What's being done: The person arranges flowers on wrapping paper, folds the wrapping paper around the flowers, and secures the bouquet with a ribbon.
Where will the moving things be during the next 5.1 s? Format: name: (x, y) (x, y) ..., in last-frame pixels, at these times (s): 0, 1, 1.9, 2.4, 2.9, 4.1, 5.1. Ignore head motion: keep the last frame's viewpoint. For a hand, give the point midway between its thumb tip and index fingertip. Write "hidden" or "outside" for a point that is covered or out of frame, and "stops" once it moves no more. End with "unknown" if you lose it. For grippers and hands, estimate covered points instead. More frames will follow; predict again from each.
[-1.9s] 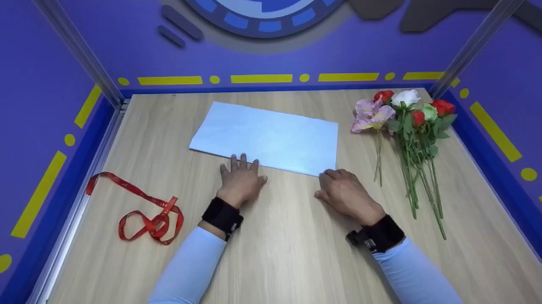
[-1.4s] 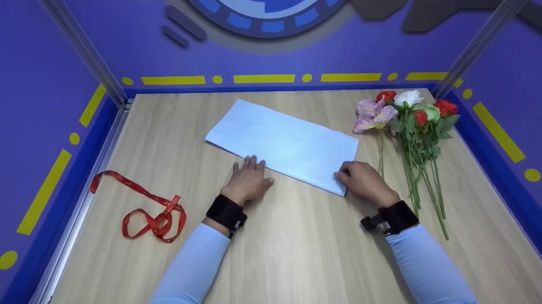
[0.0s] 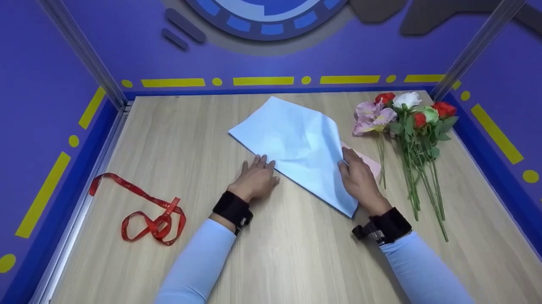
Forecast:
pink and blue wrapping paper: (301, 154) (274, 162) (277, 174) (284, 174) stops
left hand: (279, 172) (209, 141) (208, 159) (233, 175) unknown
right hand: (344, 157) (286, 200) (334, 188) (339, 181) (342, 181) (344, 179) (368, 175)

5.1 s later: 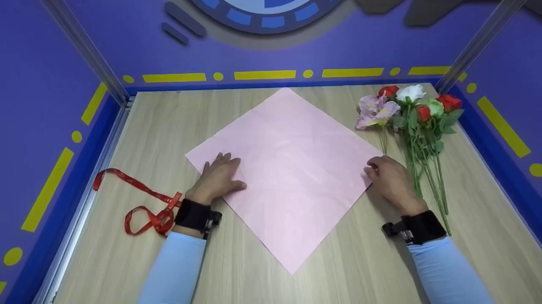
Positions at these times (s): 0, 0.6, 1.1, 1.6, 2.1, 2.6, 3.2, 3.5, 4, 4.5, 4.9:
white rose: (414, 135) (414, 135) (417, 129) (356, 117) (296, 121) (284, 127) (283, 128) (279, 128) (275, 129) stops
right hand: (370, 169) (417, 177) (417, 174) (356, 152) (301, 152) (292, 153) (294, 167) (288, 168) stops

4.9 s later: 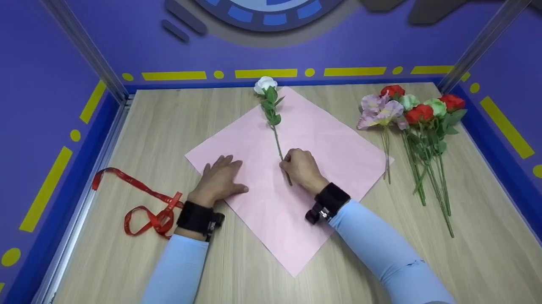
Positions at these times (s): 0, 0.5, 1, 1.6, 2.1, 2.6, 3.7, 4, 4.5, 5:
red rose: (433, 165) (433, 165) (433, 165) (433, 165) (434, 162) (435, 156) (312, 135) (307, 141) (307, 142) (297, 126)
right hand: (287, 168) (297, 164) (351, 161) (420, 167) (439, 189) (440, 182) (315, 147) (313, 151) (317, 172) (303, 159)

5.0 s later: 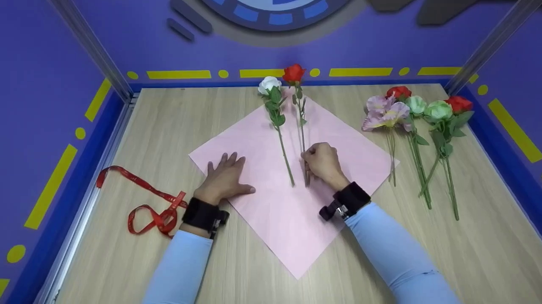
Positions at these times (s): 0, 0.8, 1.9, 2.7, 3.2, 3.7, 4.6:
pale green rose: (445, 155) (445, 155) (445, 155) (445, 155) (445, 155) (446, 155) (419, 128)
right hand: (307, 159) (296, 161) (330, 162) (413, 171) (440, 185) (449, 180) (420, 161)

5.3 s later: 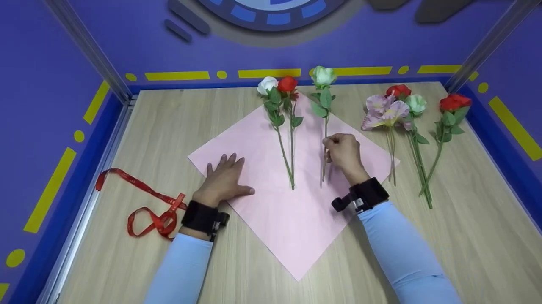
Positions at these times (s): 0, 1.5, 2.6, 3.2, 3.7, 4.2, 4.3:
pale green rose: (326, 125) (302, 133) stops
right hand: (326, 144) (304, 148) (353, 154) (414, 161) (436, 176) stops

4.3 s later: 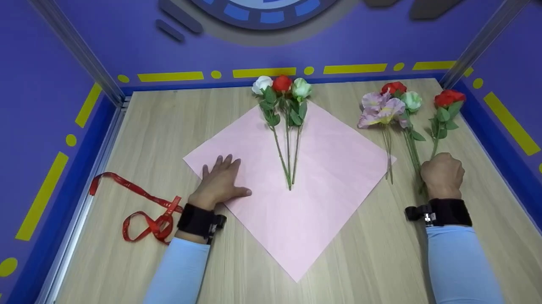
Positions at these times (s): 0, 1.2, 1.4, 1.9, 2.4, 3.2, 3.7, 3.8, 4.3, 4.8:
red rose: (436, 141) (399, 122) (386, 121) (336, 124) (308, 131) stops
right hand: (434, 173) (398, 156) (384, 154) (340, 154) (311, 157) (305, 160) (307, 158) (309, 158) (331, 157) (369, 157)

